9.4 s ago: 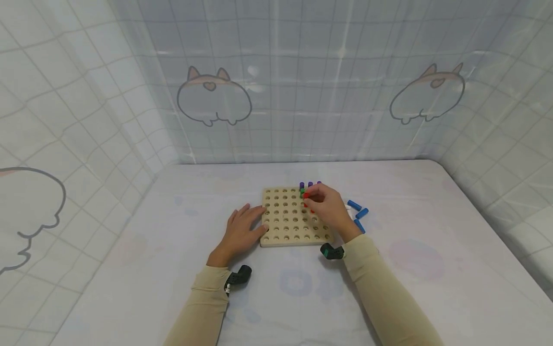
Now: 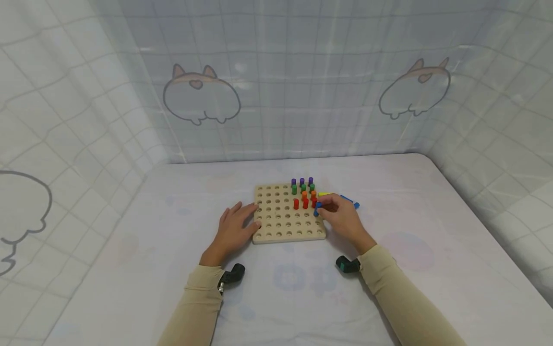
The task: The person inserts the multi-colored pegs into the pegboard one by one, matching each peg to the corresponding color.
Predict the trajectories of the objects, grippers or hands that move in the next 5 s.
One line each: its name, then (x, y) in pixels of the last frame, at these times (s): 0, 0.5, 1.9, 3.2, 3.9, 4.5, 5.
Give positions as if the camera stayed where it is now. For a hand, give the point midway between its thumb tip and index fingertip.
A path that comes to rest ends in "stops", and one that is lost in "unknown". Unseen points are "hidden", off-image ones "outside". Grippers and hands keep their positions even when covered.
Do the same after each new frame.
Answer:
blue peg: hidden hidden (351, 209) (350, 211) (355, 200) (343, 195) (327, 196)
right hand: (311, 207) (311, 208) (351, 201) (345, 206) (346, 198) (334, 194) (319, 193)

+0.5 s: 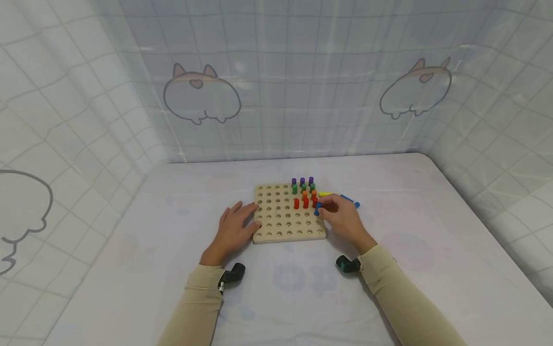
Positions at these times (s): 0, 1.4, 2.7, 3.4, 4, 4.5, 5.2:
blue peg: hidden (352, 209) (350, 211) (355, 200) (343, 196) (327, 196) (314, 201)
right hand: (312, 208) (351, 201) (345, 206) (347, 198) (334, 194) (320, 193) (304, 199)

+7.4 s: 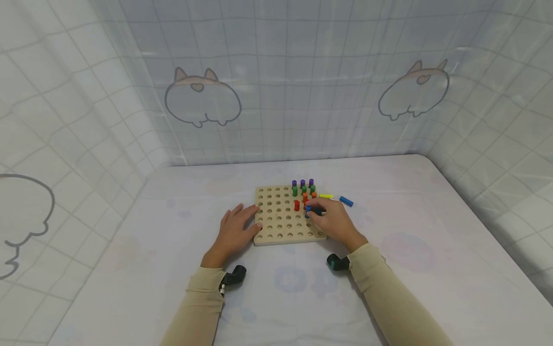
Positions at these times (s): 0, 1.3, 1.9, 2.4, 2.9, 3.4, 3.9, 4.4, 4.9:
right hand: (299, 211) (299, 214) (315, 202) (341, 191) (344, 196) (340, 202) (342, 199) (344, 195) (340, 193)

